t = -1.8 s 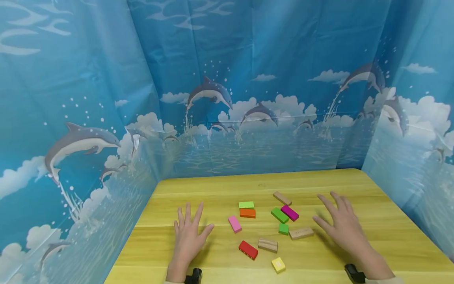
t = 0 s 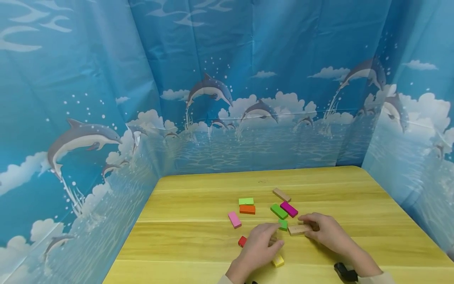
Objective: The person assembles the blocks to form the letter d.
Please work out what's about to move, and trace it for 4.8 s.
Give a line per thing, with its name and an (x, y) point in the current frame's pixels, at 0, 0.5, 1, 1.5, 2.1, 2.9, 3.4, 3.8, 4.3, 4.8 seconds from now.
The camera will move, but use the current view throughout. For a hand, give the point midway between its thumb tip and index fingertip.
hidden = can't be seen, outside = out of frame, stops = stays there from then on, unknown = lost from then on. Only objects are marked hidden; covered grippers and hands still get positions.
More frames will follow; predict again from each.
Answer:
plain wooden block: (299, 230) (299, 232) (300, 235) (302, 237) stops
left hand: (290, 232) (299, 236) (303, 240) (307, 244) (307, 246) stops
right hand: (307, 225) (307, 230) (304, 233) (306, 236) (306, 238) (310, 220) (306, 203) (298, 193) (291, 190) (287, 192)

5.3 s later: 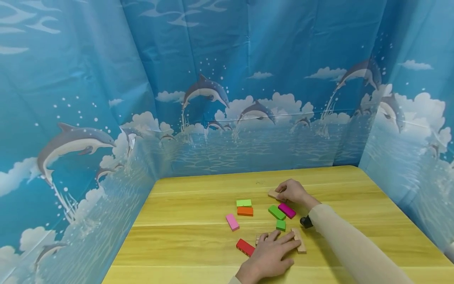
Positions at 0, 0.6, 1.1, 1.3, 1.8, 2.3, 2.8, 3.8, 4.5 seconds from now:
plain wooden block: (276, 196) (279, 195) (283, 194) (284, 193) (294, 198) (298, 209) (296, 213) (291, 216) (292, 219)
right hand: (283, 195) (286, 189) (287, 189) (289, 189) (298, 194) (303, 204) (300, 208) (296, 210) (296, 212)

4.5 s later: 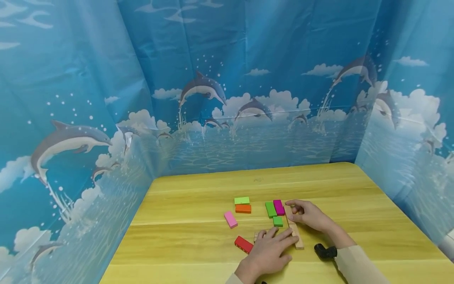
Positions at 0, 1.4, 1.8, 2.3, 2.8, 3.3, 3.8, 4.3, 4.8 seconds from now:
plain wooden block: (297, 238) (297, 242) (297, 243) (299, 248) stops
right hand: (294, 209) (294, 213) (293, 212) (294, 215) (294, 212) (296, 202) (284, 203) stops

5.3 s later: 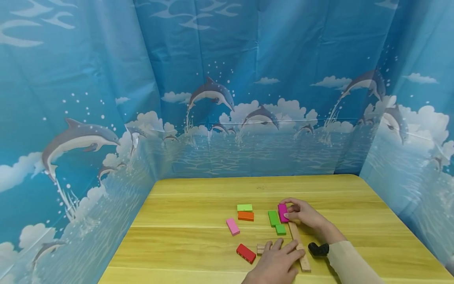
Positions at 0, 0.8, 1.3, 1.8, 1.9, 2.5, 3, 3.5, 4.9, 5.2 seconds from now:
right hand: (289, 208) (293, 207) (295, 209) (295, 212) (295, 212) (295, 213) (295, 212) (294, 212) (278, 216) (277, 218)

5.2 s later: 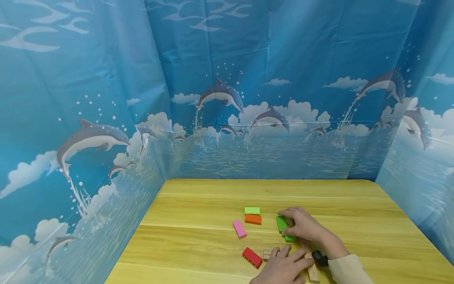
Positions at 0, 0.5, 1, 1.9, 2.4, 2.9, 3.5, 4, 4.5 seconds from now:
long green block: (282, 225) (285, 226) (282, 226) (284, 220) (288, 214) (295, 208) (296, 204) (295, 205) (294, 207)
right hand: (286, 223) (287, 224) (286, 222) (288, 214) (292, 208) (301, 203) (303, 199) (301, 201) (299, 203)

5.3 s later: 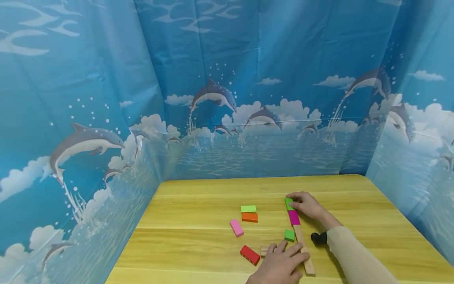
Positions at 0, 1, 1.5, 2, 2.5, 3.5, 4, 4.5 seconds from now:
right hand: (295, 199) (295, 200) (296, 201) (300, 207) (303, 220) (307, 242) unknown

